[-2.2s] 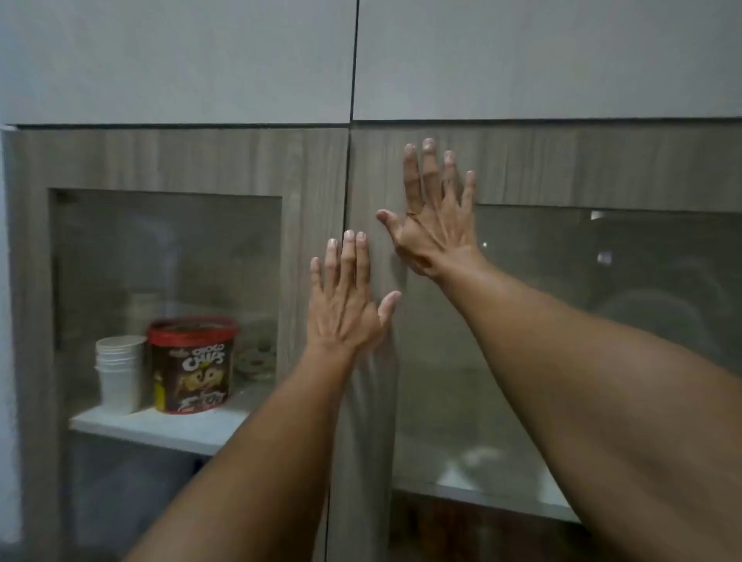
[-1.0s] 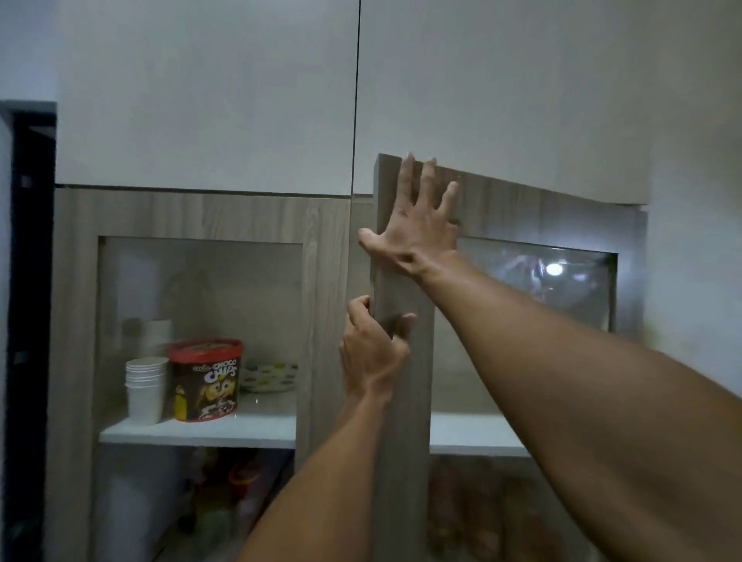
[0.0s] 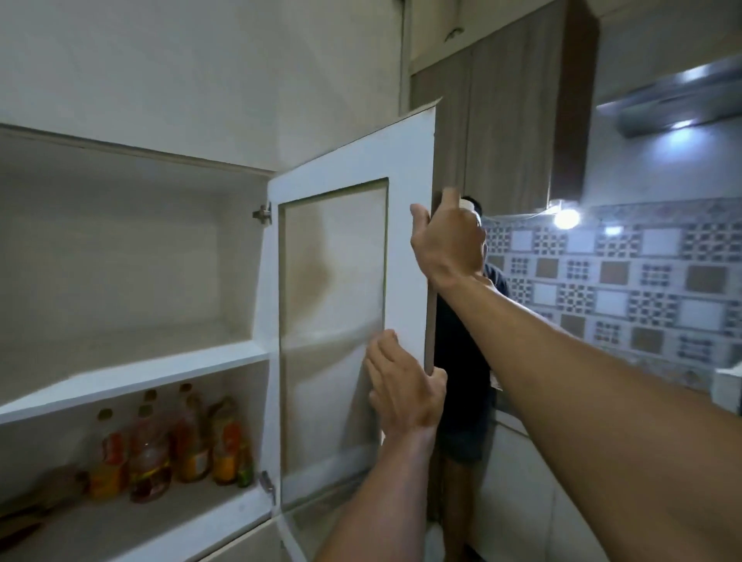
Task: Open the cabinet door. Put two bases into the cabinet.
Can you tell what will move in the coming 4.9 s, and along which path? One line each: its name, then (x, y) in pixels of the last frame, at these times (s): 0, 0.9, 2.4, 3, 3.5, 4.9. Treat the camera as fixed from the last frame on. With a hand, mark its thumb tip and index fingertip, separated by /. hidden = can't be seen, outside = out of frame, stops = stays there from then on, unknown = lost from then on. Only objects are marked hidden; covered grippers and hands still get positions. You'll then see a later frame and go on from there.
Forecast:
wood-framed glass cabinet door: (342, 359) (384, 366) hidden hidden hidden hidden
left hand: (442, 366)/(394, 331) (468, 340)/(421, 322) unknown
right hand: (418, 200)/(440, 198) (468, 235)/(470, 205) outside outside outside outside

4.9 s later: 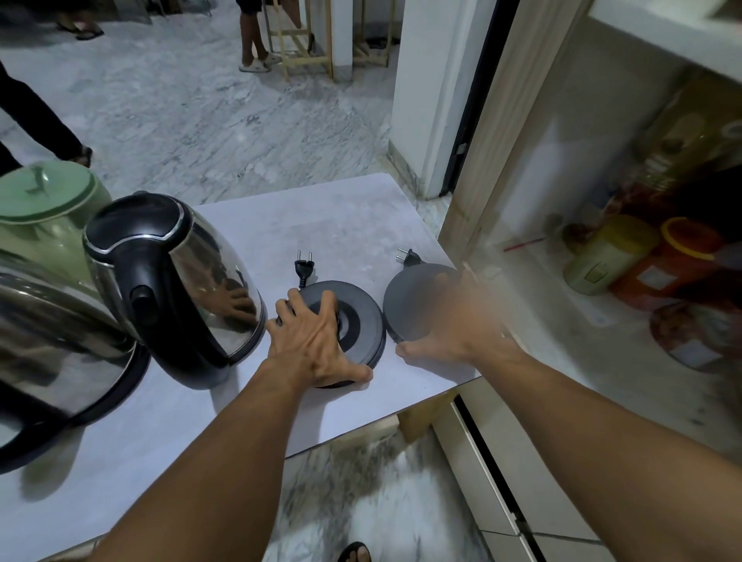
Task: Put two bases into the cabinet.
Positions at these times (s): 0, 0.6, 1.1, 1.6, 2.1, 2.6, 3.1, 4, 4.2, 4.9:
round black kettle base: (334, 330) (333, 347) (335, 347) (334, 353) (333, 354) (330, 339) (383, 265) hidden hidden hidden
round black kettle base: (430, 306) (436, 325) (440, 325) (444, 333) (442, 336) (459, 330) (724, 305) hidden hidden hidden
left hand: (370, 374)/(326, 316) (384, 386)/(333, 321) (383, 387)/(339, 313) (387, 397)/(361, 302) (389, 397)/(361, 310) (390, 376)/(356, 287) (505, 354)/(452, 145) unknown
right hand: (400, 350)/(438, 292) (398, 364)/(445, 303) (407, 366)/(450, 309) (407, 374)/(436, 303) (401, 367)/(421, 294) (413, 361)/(441, 281) (568, 338)/(688, 156) unknown

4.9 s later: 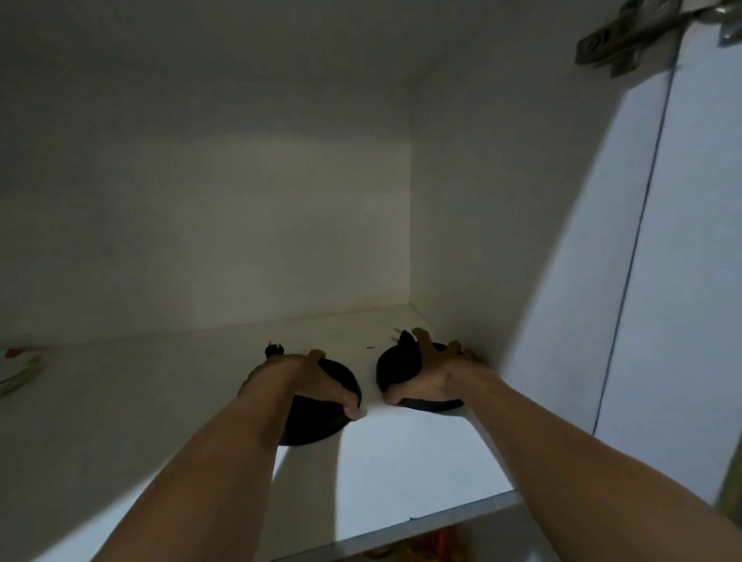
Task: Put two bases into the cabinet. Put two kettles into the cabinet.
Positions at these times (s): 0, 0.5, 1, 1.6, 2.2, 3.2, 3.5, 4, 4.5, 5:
round black kettle base: (308, 399) (314, 375) (312, 375) (318, 396) stops
round black kettle base: (423, 375) (411, 361) (411, 359) (420, 376) stops
left hand: (363, 415)/(324, 353) (363, 387)/(329, 348) (355, 389)/(320, 333) (272, 504)/(193, 431) unknown
right hand: (388, 399)/(413, 335) (378, 381)/(405, 325) (375, 377)/(406, 315) (309, 473)/(348, 374) unknown

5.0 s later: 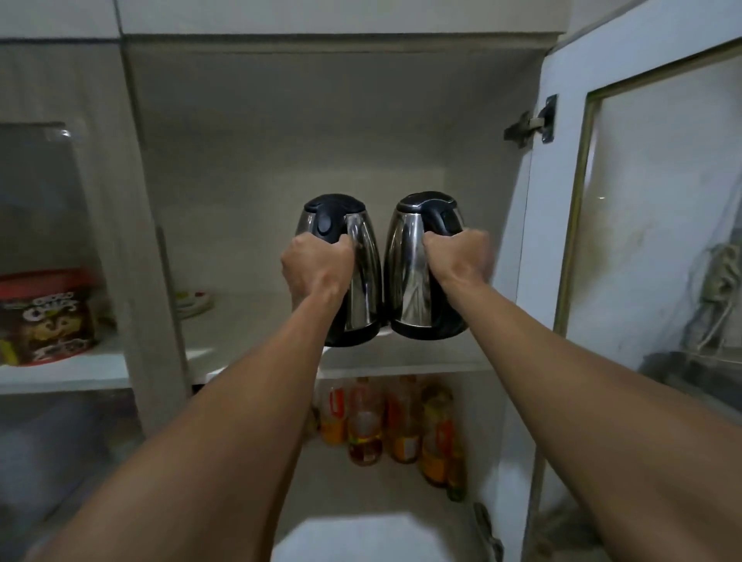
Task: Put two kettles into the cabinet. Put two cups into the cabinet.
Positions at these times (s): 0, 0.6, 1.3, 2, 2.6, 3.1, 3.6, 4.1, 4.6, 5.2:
round black kettle base: (369, 310) (369, 310) (369, 310) (369, 310) (369, 310) (379, 308) (379, 296) (379, 294) (373, 297) hidden
round black kettle base: (430, 313) (430, 313) (430, 313) (430, 313) (430, 313) (425, 312) (421, 300) (419, 297) (429, 298) (429, 298)
steel kettle with black lid: (339, 269) (348, 249) (361, 261) (367, 260) (364, 264) (365, 263) (366, 257) stops
left hand: (339, 234)/(333, 252) (353, 230)/(349, 244) (366, 241)/(362, 251) (374, 239)/(370, 251) (373, 277)/(358, 277) (376, 300)/(359, 293) (374, 289)/(360, 282) (375, 292)/(357, 286) (324, 304)/(308, 297) unknown
right hand: (429, 239)/(431, 249) (425, 237)/(428, 243) (429, 245)/(435, 252) (432, 246)/(438, 256) (429, 280)/(446, 280) (427, 303)/(448, 294) (422, 291)/(442, 283) (423, 294)/(447, 286) (378, 302)/(384, 296) outside

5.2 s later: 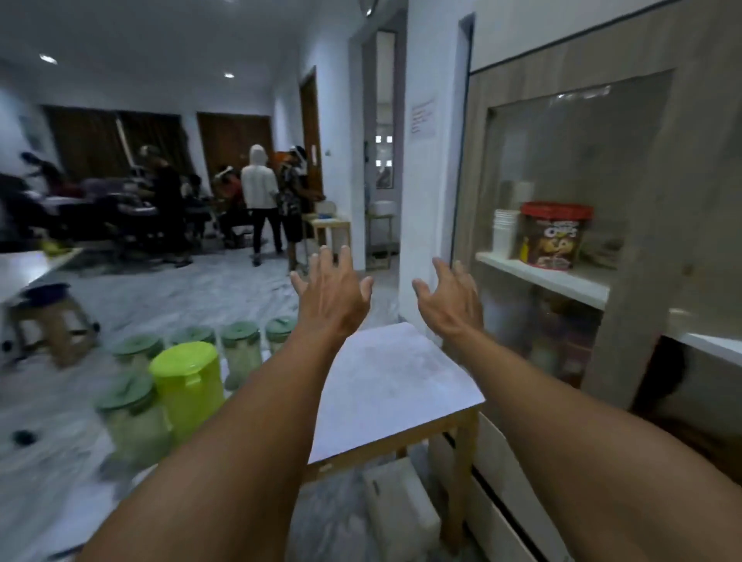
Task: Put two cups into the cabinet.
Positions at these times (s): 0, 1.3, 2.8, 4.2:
large lime-yellow pitcher: (188, 386) (182, 367) outside outside
clear pitcher with green lid: (133, 417) (114, 394) outside outside
left hand: (370, 273)/(344, 243) (121, 400)/(114, 419) outside outside
right hand: (418, 277)/(437, 258) (179, 381)/(185, 395) outside outside

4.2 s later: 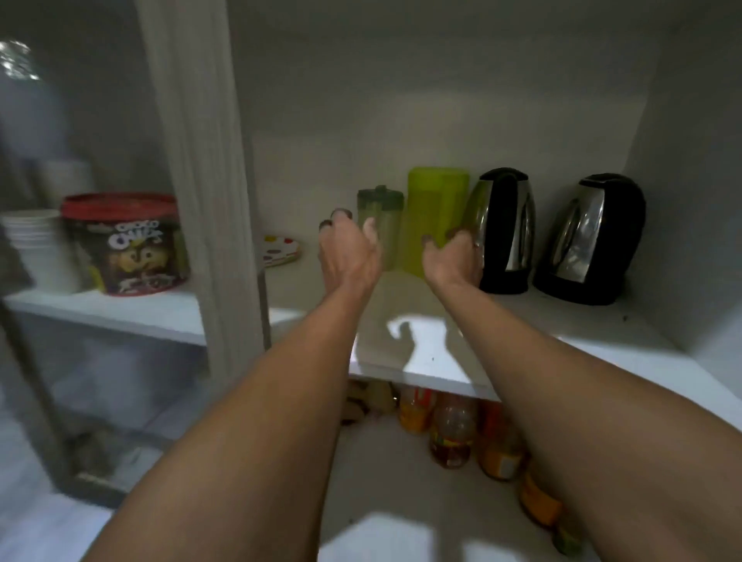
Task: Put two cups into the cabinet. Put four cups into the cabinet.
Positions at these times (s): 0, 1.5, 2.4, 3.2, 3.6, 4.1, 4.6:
clear pitcher with green lid: hidden hidden hidden hidden (477, 280) (545, 259) (547, 253)
clear pitcher with green lid: hidden hidden hidden hidden (618, 278) (644, 287) (629, 275)

